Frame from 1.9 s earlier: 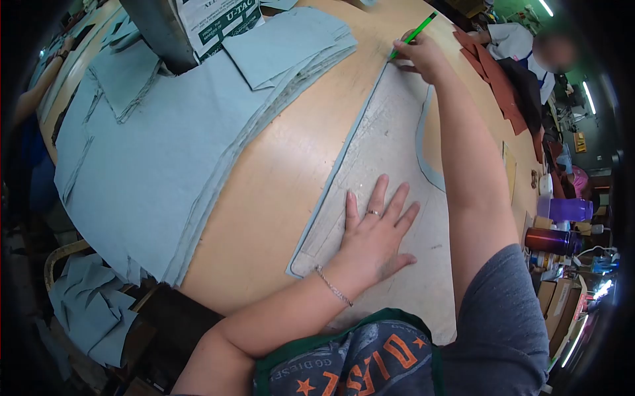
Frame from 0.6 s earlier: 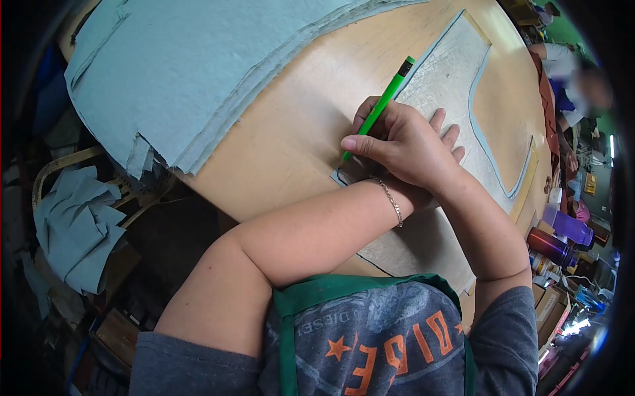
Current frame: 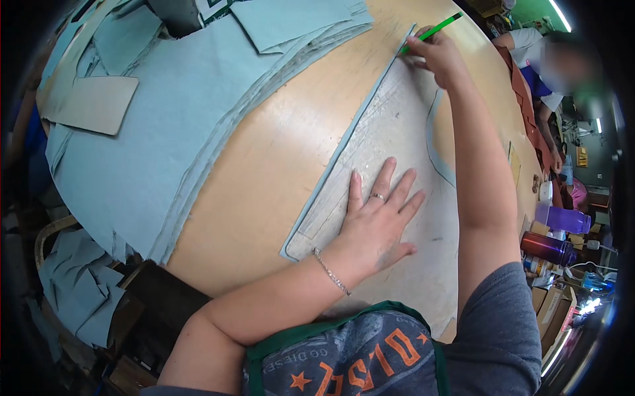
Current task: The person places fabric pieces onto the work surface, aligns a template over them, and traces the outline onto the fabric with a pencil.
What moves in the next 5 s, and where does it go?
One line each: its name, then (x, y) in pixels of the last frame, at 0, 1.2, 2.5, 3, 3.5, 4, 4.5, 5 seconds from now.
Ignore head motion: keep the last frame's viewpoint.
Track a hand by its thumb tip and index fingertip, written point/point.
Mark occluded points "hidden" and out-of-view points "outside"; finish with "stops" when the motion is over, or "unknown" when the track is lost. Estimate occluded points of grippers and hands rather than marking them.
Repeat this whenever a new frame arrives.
green pencil: (432, 33) (487, 163) (466, 36) (491, 59) (477, 66) (483, 200) (525, 198) (524, 119)
left hand: (413, 246)/(422, 194) (425, 190)/(428, 144) (438, 70)/(436, 52) stops
right hand: (407, 37)/(411, 40) (480, 152)/(474, 158) (443, 29)/(445, 34) (472, 52)/(472, 57) (459, 60)/(463, 64) (462, 185)/(469, 185) (513, 195)/(514, 195) (516, 107)/(514, 109)

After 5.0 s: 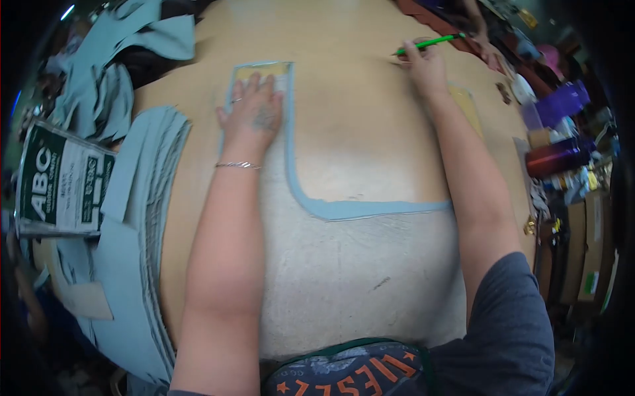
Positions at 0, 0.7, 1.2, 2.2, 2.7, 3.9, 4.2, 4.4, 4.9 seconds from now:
green pencil: (427, 44) (302, 105) (483, 201) (469, 70) (464, 83) (521, 172) (516, 320) (538, 288) (499, 97)
left hand: (278, 95)/(267, 77) (276, 94)/(267, 78) (280, 94)/(269, 78) (419, 114)/(415, 100) (467, 130)/(460, 105) (475, 173)/(470, 113) (475, 173)/(470, 118) (478, 175)/(471, 116) (479, 177)/(471, 115)
right hand: (405, 39)/(407, 43) (278, 126)/(288, 117) (453, 205)/(455, 204) (454, 66)/(453, 72) (469, 74)/(473, 71) (508, 167)/(507, 169) (504, 308)/(506, 307) (524, 283)/(523, 283) (484, 92)/(484, 95)

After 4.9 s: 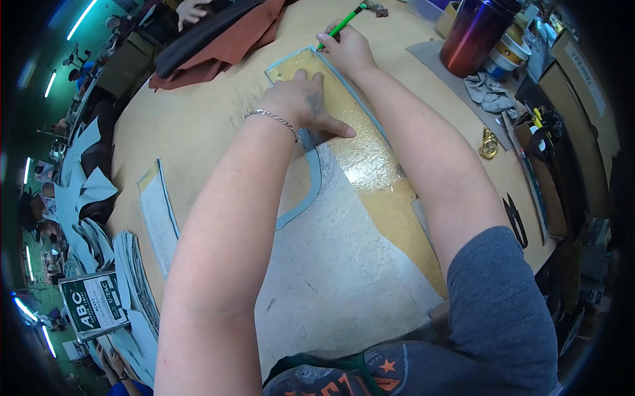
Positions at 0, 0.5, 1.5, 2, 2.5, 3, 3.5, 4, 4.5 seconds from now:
green pencil: (342, 24) (431, 150) (471, 256) (457, 237) (482, 259) (486, 232) (490, 210) (472, 192) (472, 188)
U-shaped cardboard template: (288, 282) (288, 282) (288, 282) (291, 300) (314, 317) (342, 258) (360, 227) (383, 212) (382, 216)
light blue U-shaped fabric piece: (296, 211) (296, 211) (296, 211) (296, 211) (296, 211) (191, 265) (188, 369) outside outside
left hand: (347, 143)/(311, 77) (344, 134)/(314, 73) (203, 354)/(197, 343) (191, 354)/(196, 344) (207, 359)/(199, 342) (222, 346)/(206, 337) outside/(124, 390) outside outside
right hand: (319, 36)/(327, 37) (397, 155)/(403, 150) (464, 276)/(465, 270) (439, 269)/(447, 249) (470, 276)/(477, 263) (483, 245)/(493, 236) (485, 225)/(498, 212) (487, 208)/(491, 201) (483, 209)/(490, 196)

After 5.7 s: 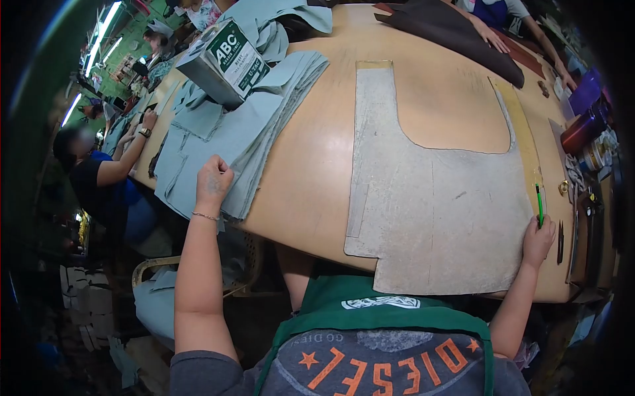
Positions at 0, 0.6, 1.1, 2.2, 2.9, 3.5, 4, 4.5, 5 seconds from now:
green pencil: (540, 206) (538, 205) (261, 160) (203, 90) (584, 244) (580, 251) (579, 265) (562, 224) (566, 245)
U-shaped cardboard template: (451, 208) (450, 208) (444, 239) stops
light blue U-shaped fabric piece: (218, 148) (224, 156) (207, 165) (206, 144) (500, 189) (496, 190) (510, 208) (479, 182) (467, 210)
left hand: (230, 168)/(226, 169) (215, 163)/(213, 172) (191, 160)/(187, 169) (183, 158)/(176, 155) (187, 165)/(176, 156) (390, 242)/(383, 199) (396, 98)/(396, 96) (395, 122)/(374, 97) (383, 154)/(393, 149)
right hand: (536, 218)/(541, 216) (536, 219)/(541, 218) (252, 182)/(278, 189) (193, 124)/(202, 114) (571, 243)/(566, 233) (555, 257)/(559, 244) (557, 269)/(557, 259) (546, 228)/(545, 222) (551, 256)/(555, 242)

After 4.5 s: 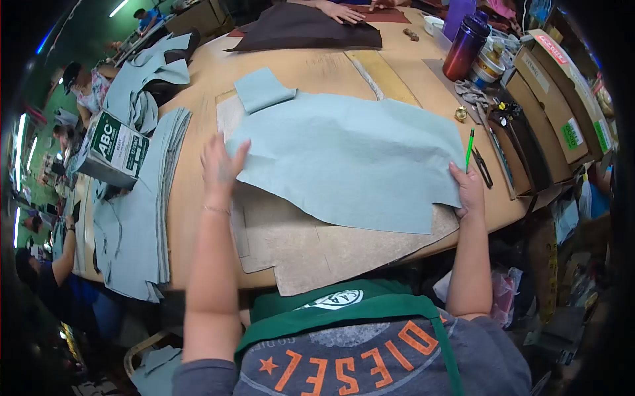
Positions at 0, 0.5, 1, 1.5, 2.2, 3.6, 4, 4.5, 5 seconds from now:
green pencil: (469, 150) (479, 169) outside (433, 125) (410, 119) (329, 141) (360, 91) (357, 59) (455, 135)
U-shaped cardboard template: (322, 247) (322, 247) (322, 247) (322, 247) (322, 247) (322, 247) (322, 247) (322, 247) (405, 176)
light blue U-shaped fabric piece: (352, 158) (328, 196) (241, 27) (301, 190) (297, 209) (326, 206) (330, 203) (332, 195) (321, 190)
left hand: (247, 146)/(223, 131) (220, 188)/(233, 177) (117, 74)/(126, 68) (193, 224)/(201, 210) (180, 199)/(178, 199) (282, 192)/(258, 165) stops
right hand: (450, 164)/(448, 159) (463, 190)/(465, 173) outside (416, 151)/(415, 137) (412, 133)/(412, 126) (355, 137)/(346, 126) (379, 94)/(374, 89) (372, 67)/(366, 61) (449, 147)/(455, 147)

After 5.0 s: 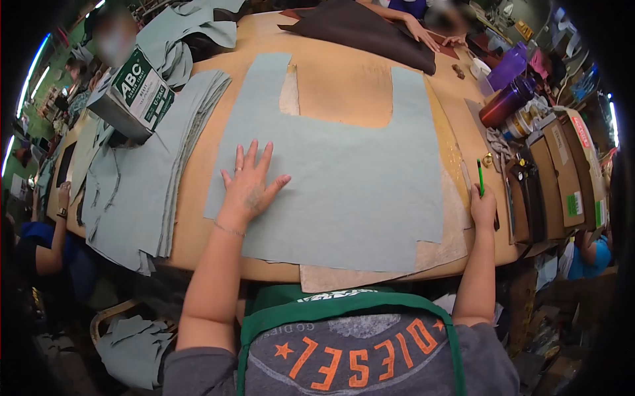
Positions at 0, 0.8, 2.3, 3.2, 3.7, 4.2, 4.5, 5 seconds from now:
green pencil: (480, 178) (550, 194) (573, 231) (449, 176) (429, 166) (455, 198) (455, 226) (445, 165)
U-shaped cardboard template: (451, 208) (489, 210) (501, 111) (326, 210) (328, 194) (334, 202) (341, 189) (325, 174)
light blue U-shaped fabric piece: (350, 196) (337, 183) (319, 180) (330, 126) (330, 126) (330, 126) (338, 117) (330, 117)
right hand: (474, 187)/(477, 188) (526, 197)/(529, 183) (562, 205)/(553, 204) (440, 188)/(449, 180) (427, 177)/(437, 171) (448, 210)/(459, 199) (452, 234)/(458, 226) (441, 179)/(447, 176)

